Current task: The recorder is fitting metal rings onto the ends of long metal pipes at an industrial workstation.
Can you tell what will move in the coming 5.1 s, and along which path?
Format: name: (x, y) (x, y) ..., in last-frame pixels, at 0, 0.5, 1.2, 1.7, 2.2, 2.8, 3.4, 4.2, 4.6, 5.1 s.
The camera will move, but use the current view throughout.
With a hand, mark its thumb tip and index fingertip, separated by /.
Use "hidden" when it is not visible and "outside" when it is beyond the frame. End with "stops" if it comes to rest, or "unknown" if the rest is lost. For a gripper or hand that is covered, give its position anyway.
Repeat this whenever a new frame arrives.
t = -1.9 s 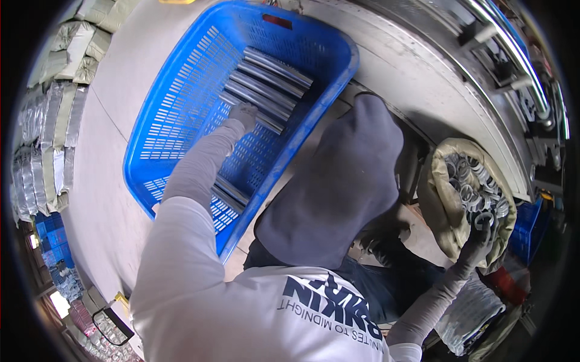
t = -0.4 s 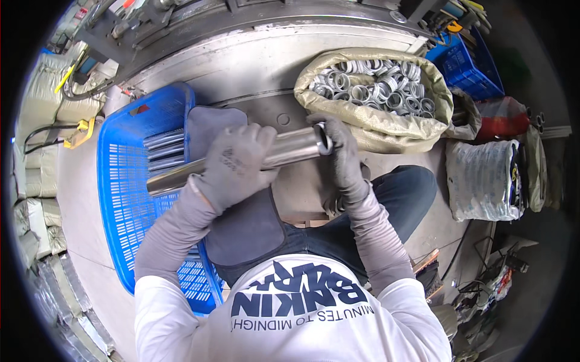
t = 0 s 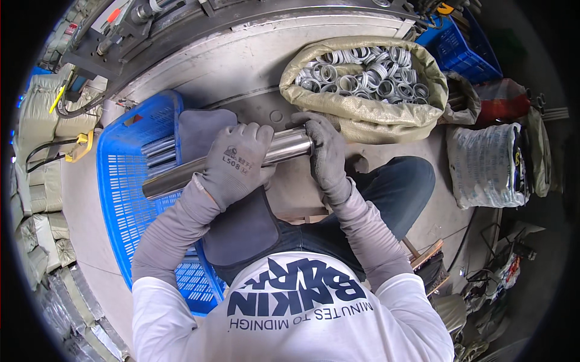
shiny steel pipe: (228, 163) (229, 162) (248, 59) (254, 135) (253, 145) (255, 144) (238, 144) outside outside outside
silver threaded ring: (309, 141) (309, 139) (228, 159) (160, 180) (162, 180) (167, 177) (152, 184) (128, 14) (137, 13) hidden
silver threaded ring: hidden hidden hidden (350, 109) (344, 119) (333, 120) (321, 115) outside outside outside
silver threaded ring: hidden hidden hidden hidden hidden hidden (408, 75) (385, 93) (374, 92) (385, 97)
left hand: (268, 167)/(263, 141) (286, 161)/(289, 127) (230, 116)/(221, 77) (258, 150)/(251, 121) (265, 156)/(260, 126) (265, 156)/(260, 127) (245, 159)/(238, 132) outside outside (153, 171)/(149, 166)
right hand: (314, 127)/(296, 125) (306, 122)/(296, 119) (368, 84)/(374, 80) (350, 106)/(347, 82) (348, 109)/(328, 102) (341, 103)/(325, 102) (390, 77)/(394, 78) (382, 98)/(381, 81) (371, 96)/(366, 84) (386, 97)/(379, 87)

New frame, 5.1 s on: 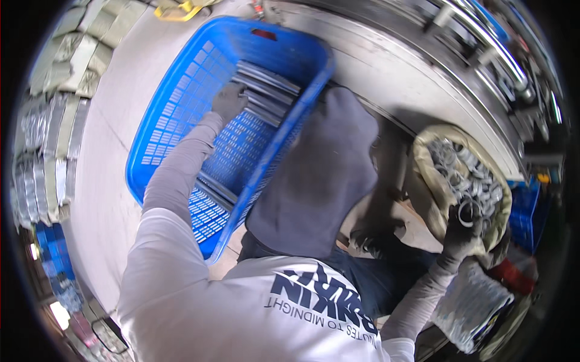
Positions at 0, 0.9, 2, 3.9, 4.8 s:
shiny steel pipe: hidden (260, 158) (377, 175) (387, 174) (391, 179)
silver threaded ring: (469, 214) (459, 210) (436, 216) (301, 143) (307, 146)
silver threaded ring: hidden hidden hidden (474, 201) (457, 205)
left hand: (246, 96)/(245, 87) (261, 156)/(263, 155) (379, 197)/(395, 175) (382, 190)/(407, 162) (381, 193)/(411, 169)
right hand: (470, 216)/(471, 203) (437, 201)/(454, 189) (446, 213)/(437, 194) (473, 205)/(475, 195) (466, 207)/(466, 193)

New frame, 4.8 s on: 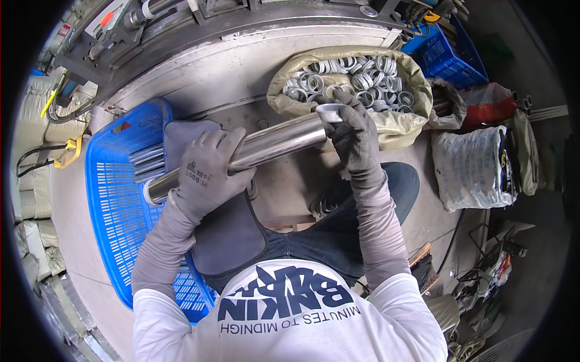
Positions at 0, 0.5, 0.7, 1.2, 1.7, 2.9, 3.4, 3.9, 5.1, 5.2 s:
shiny steel pipe: (237, 154) (240, 150) (241, 155) (234, 159) (216, 148) hidden outside stops
shiny steel pipe: hidden hidden hidden hidden hidden hidden (195, 262) (193, 242) (235, 161) (232, 163)
silver threaded ring: (150, 192) (152, 192) (151, 191) (149, 193) (132, 190) hidden hidden hidden (150, 9) (150, 9)
silver threaded ring: (330, 113) (323, 122) (325, 129) (314, 133) (300, 121) hidden hidden hidden hidden hidden
silver threaded ring: hidden hidden hidden hidden hidden (356, 96) (368, 107) (349, 107) (320, 141) (313, 146)
left hand: (244, 170)/(243, 132) (245, 166)/(240, 128) (246, 170)/(244, 133) (251, 171)/(246, 133) (219, 169)/(220, 128) (170, 105)/(168, 84) (203, 262)/(203, 258) (212, 231)/(209, 230) (268, 166)/(265, 139) (269, 170)/(265, 143)
right hand: (338, 106)/(332, 95) (329, 122)/(318, 103) (331, 117)/(310, 111) (315, 117)/(307, 113) (344, 87)/(358, 84) (355, 98)/(356, 82) (362, 112)/(357, 99) (343, 117)/(343, 96) (323, 130)/(308, 120) (321, 129)/(304, 125)

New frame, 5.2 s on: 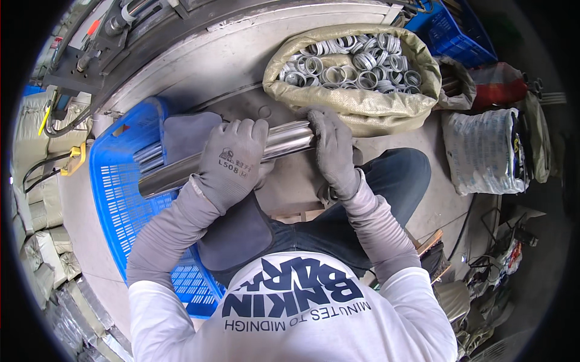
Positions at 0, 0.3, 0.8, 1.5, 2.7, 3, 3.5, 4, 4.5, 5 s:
shiny steel pipe: (228, 157) (220, 159) (144, 71) (234, 137) (248, 145) (245, 145) (240, 142) (219, 142) (222, 141) outside
silver threaded ring: (313, 134) (308, 127) (282, 89) (152, 188) (155, 184) (154, 182) (153, 182) (143, 188) (143, 186) (98, 50)
silver threaded ring: hidden hidden hidden (366, 61) (341, 113) (343, 114) (331, 108) (316, 105) (318, 106) outside
left hand: (267, 161)/(260, 134) (272, 152)/(271, 118) (152, 108)/(142, 77) (238, 155)/(233, 120) (246, 164)/(242, 125) (247, 166)/(243, 126) (241, 159)/(239, 119) (223, 161)/(213, 130) (225, 158)/(217, 129) (194, 1)/outside
right hand: (320, 116)/(302, 111) (307, 117)/(299, 111) (298, 69)/(305, 51) (343, 70)/(355, 66) (347, 102)/(324, 95) (347, 106)/(330, 98) (339, 89)/(327, 83) (364, 77)/(378, 76) (363, 70)/(365, 67) (336, 85)/(347, 78)

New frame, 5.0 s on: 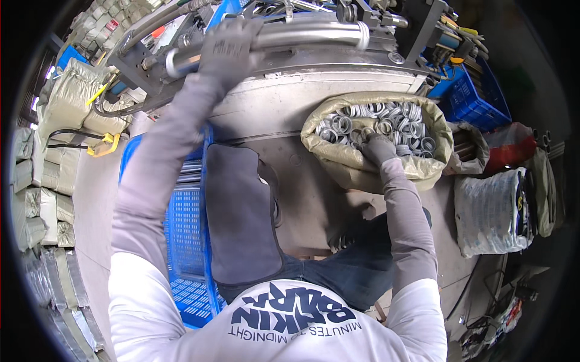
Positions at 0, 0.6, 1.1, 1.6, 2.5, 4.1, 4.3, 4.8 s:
shiny steel pipe: (265, 38) (257, 21) (236, 30) stops
shiny steel pipe: hidden hidden (204, 281) (205, 279) (247, 188) (237, 121) (213, 70) (257, 177)
silver threaded ring: (172, 63) (191, 39) hidden hidden hidden (198, 40) stops
silver threaded ring: (362, 35) (330, 14) (343, 15) hidden hidden hidden hidden hidden
silver threaded ring: hidden (379, 140) (385, 150) (388, 155) (339, 166) (336, 147) (236, 141) (181, 203)
left hand: (258, 52)/(261, 24) (255, 27)/(257, 8) (189, 217)/(188, 212) (231, 280)/(229, 276) (260, 196)/(259, 172) (235, 145)/(233, 127) (225, 96)/(223, 67) (265, 187)/(265, 163)
right hand: (359, 145)/(369, 139) (376, 144)/(382, 123) (379, 156)/(382, 136) (380, 163)/(382, 151) (343, 152)/(330, 150) (353, 125)/(334, 122) (348, 112)/(358, 107) (355, 123)/(359, 115)

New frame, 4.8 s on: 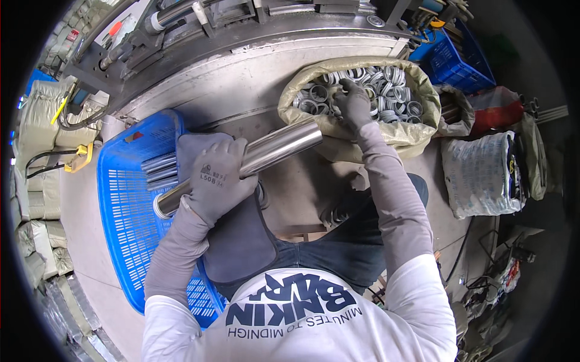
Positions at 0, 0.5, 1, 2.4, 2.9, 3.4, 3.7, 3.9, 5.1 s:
shiny steel pipe: (237, 165) (235, 168) (250, 169) (216, 122) outside outside stops
shiny steel pipe: hidden hidden hidden hidden hidden hidden (169, 182) (173, 182) (156, 196)
silver threaded ring: (160, 207) (152, 226) (176, 211) (105, 168) (141, 15) hidden hidden hidden hidden
silver threaded ring: hidden (342, 105) (331, 139) (310, 93) outside outside outside hidden hidden
silver threaded ring: hidden hidden hidden (362, 94) (360, 122) (366, 115) (373, 119) (373, 119) (341, 138)
left hand: (249, 173)/(245, 146) (250, 173)/(246, 149) (259, 177)/(258, 149) (225, 135)/(222, 97) outside (191, 81)/(199, 68) (175, 181)/(173, 175) (194, 187)/(190, 178) (172, 196)/(159, 170)
right hand: (338, 92)/(341, 83) (341, 110)/(343, 99) (327, 140)/(319, 129) (362, 103)/(366, 96) (356, 132)/(359, 107) (366, 118)/(363, 104) (365, 124)/(366, 110) (362, 126)/(362, 110) (334, 153)/(341, 117)

